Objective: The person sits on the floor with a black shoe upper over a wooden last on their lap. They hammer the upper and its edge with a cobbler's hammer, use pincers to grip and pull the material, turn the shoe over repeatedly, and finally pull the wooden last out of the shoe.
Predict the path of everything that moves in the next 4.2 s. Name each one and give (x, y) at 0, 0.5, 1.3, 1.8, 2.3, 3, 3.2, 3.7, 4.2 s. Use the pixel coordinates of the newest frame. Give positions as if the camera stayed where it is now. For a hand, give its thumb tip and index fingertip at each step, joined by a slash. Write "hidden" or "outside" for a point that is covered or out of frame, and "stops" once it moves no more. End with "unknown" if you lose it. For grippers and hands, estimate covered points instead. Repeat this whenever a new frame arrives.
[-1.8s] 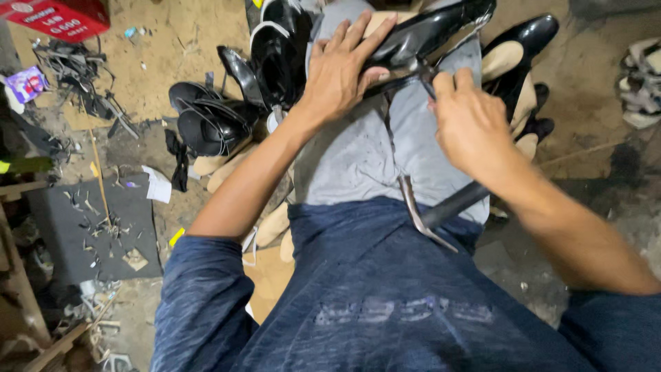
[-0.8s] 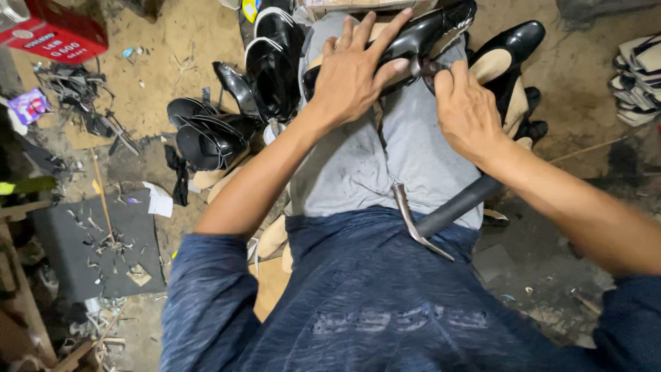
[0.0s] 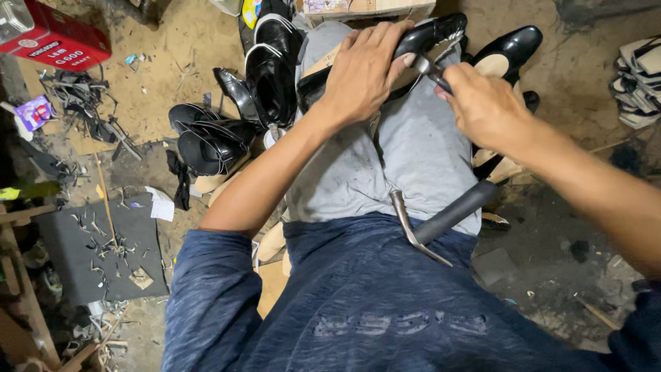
black shoe upper on wooden last: (398, 57) (395, 61) (389, 68) (397, 66) (395, 59) (389, 57) (386, 56) (392, 57) (390, 63)
metal pincers: (438, 77) (438, 86) (391, 197) stops
cobbler's hammer with black handle: (444, 220) (444, 220) (521, 196) (503, 87) (446, 97) (479, 94) (417, 91) stops
left hand: (411, 58)/(411, 24) (419, 52)/(403, 27) (386, 89)/(403, 32) (389, 86)/(404, 42) (395, 81)/(406, 35) (350, 75)/(341, 33) (352, 71)/(338, 31) (353, 77)/(341, 40) (359, 75)/(345, 35)
right hand: (445, 96)/(450, 84) (430, 119)/(435, 108) (517, 222)/(524, 200) (461, 95)/(470, 98) (421, 106)/(429, 110) (442, 105)/(445, 98) (393, 104)/(401, 100) (396, 96)/(402, 88) (399, 105)/(407, 94)

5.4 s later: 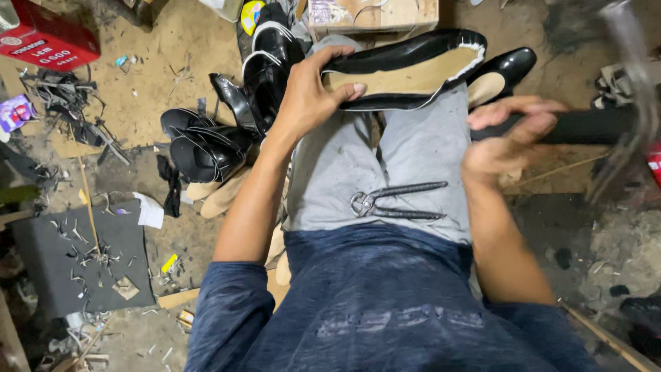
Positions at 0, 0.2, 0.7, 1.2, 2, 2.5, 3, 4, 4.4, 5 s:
black shoe upper on wooden last: (401, 72) (400, 73) (400, 77) (398, 77) (399, 86) (396, 109) (397, 65) (394, 76) stops
metal pincers: (395, 202) (395, 202) (395, 202) (395, 202) (395, 202) (395, 202) (382, 203) (403, 124) (396, 113) (424, 98)
cobbler's hammer with black handle: (584, 126) (519, 84) (449, 106) (455, 108) (492, 167) (448, 243) stops
left hand: (360, 88)/(347, 52) (363, 82)/(351, 44) (361, 85)/(350, 52) (358, 88)/(348, 55) (356, 116)/(336, 68) (342, 139)/(345, 105) (372, 107)/(364, 61) (368, 107)/(375, 77) (364, 99)/(374, 61) (388, 87)/(384, 51)
right hand: (555, 117)/(535, 108) (484, 91)/(473, 110) (423, 114)/(429, 115) (423, 120)/(432, 107) (495, 169)/(472, 173) (426, 149)/(437, 105) (385, 214)/(381, 189) (389, 135)/(400, 131) (386, 124)/(400, 121) (425, 124)/(434, 111)

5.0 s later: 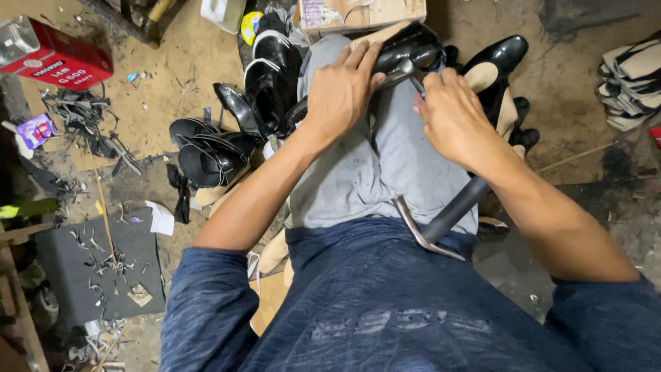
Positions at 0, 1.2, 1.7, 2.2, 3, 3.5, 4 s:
black shoe upper on wooden last: (384, 60) (379, 60) (383, 75) (377, 72) (371, 70) stops
metal pincers: (417, 83) (410, 121) (392, 145) (377, 127) (357, 124) (349, 128) (362, 118)
left hand: (380, 76)/(374, 40) (414, 50)/(412, 19) (347, 130)/(353, 83) (345, 123)/(350, 73) (338, 120)/(346, 66) (329, 121)/(342, 67) (339, 108)/(339, 70)
right hand: (421, 110)/(429, 96) (396, 129)/(400, 128) (380, 148)/(367, 142) (375, 150)/(385, 146) (366, 142)/(374, 129) (360, 137)/(371, 130) (377, 138)/(384, 127)

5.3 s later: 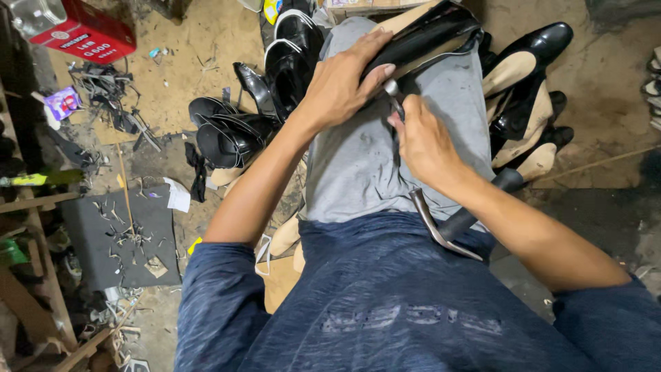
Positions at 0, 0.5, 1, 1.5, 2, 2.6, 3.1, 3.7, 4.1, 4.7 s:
black shoe upper on wooden last: (405, 45) (407, 45) (423, 70) (420, 74) (436, 72) (430, 76) (424, 82) (424, 80) (433, 68) (421, 78)
metal pincers: (397, 106) (409, 195) stops
cobbler's hammer with black handle: (459, 222) (459, 222) (476, 251) (432, 127) (451, 147) (484, 122) (510, 87) (518, 89) (434, 158) (452, 207)
left hand: (385, 71)/(383, 35) (395, 63)/(385, 25) (377, 111)/(376, 73) (378, 119)/(375, 87) (392, 117)/(386, 82) (389, 120)/(384, 87) (386, 120)/(384, 89) (385, 119)/(382, 83) (386, 116)/(381, 80) (373, 126)/(388, 72)
right hand: (396, 118)/(409, 111) (427, 178)/(434, 165) (495, 263)/(489, 239) (412, 139)/(427, 129) (417, 138)/(435, 121) (446, 127)/(457, 119) (475, 96)/(486, 97) (483, 102)/(490, 105) (408, 139)/(420, 124) (440, 210)/(445, 192)

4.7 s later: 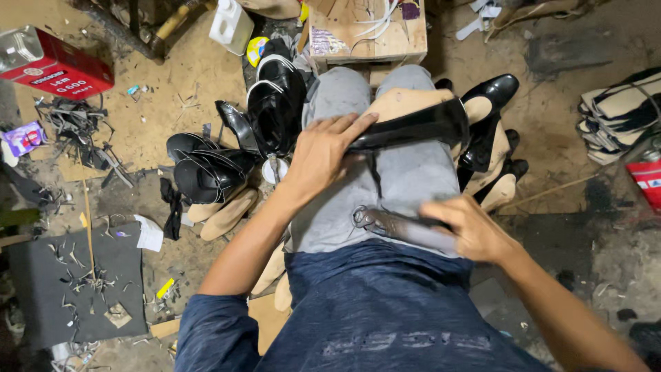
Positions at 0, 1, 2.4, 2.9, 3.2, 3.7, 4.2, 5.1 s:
black shoe upper on wooden last: (398, 120) (353, 92) hidden hidden hidden hidden (385, 12) (379, 133)
cobbler's hammer with black handle: (429, 231) (434, 244) stops
left hand: (357, 160)/(370, 115) (315, 101)/(355, 89) (345, 112)/(359, 97) (346, 115)/(359, 98) (346, 116)/(359, 99) (346, 115)/(360, 100) (333, 90)/(336, 64) (378, 167)/(365, 107)
right hand: (420, 233)/(423, 217) (406, 166)/(400, 164) outside unknown

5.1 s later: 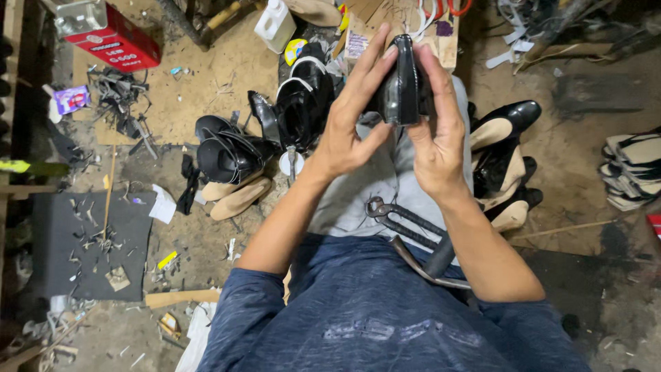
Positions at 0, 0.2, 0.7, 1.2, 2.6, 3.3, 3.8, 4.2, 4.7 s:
black shoe upper on wooden last: (401, 83) (399, 96) (413, 81) (405, 123) (383, 134) (398, 90) (355, 131) (345, 120) (403, 123)
metal pincers: (403, 220) (403, 220) (403, 220) (403, 220) (403, 220) (403, 220) (403, 220) (371, 225) (452, 169)
left hand: (394, 122)/(392, 53) (396, 130)/(387, 65) (418, 118)/(383, 67) (410, 154)/(436, 97) (411, 156)/(431, 125) (392, 137)/(391, 62) (368, 150)/(346, 89) (365, 140)/(336, 74) (410, 140)/(411, 96)
right hand: (406, 122)/(428, 57) (404, 130)/(424, 72) (419, 121)/(443, 64) (477, 114)/(453, 102) (446, 137)/(430, 117) (402, 143)/(433, 77) (371, 172)/(394, 133) (365, 223)/(366, 208) (438, 157)/(446, 154)

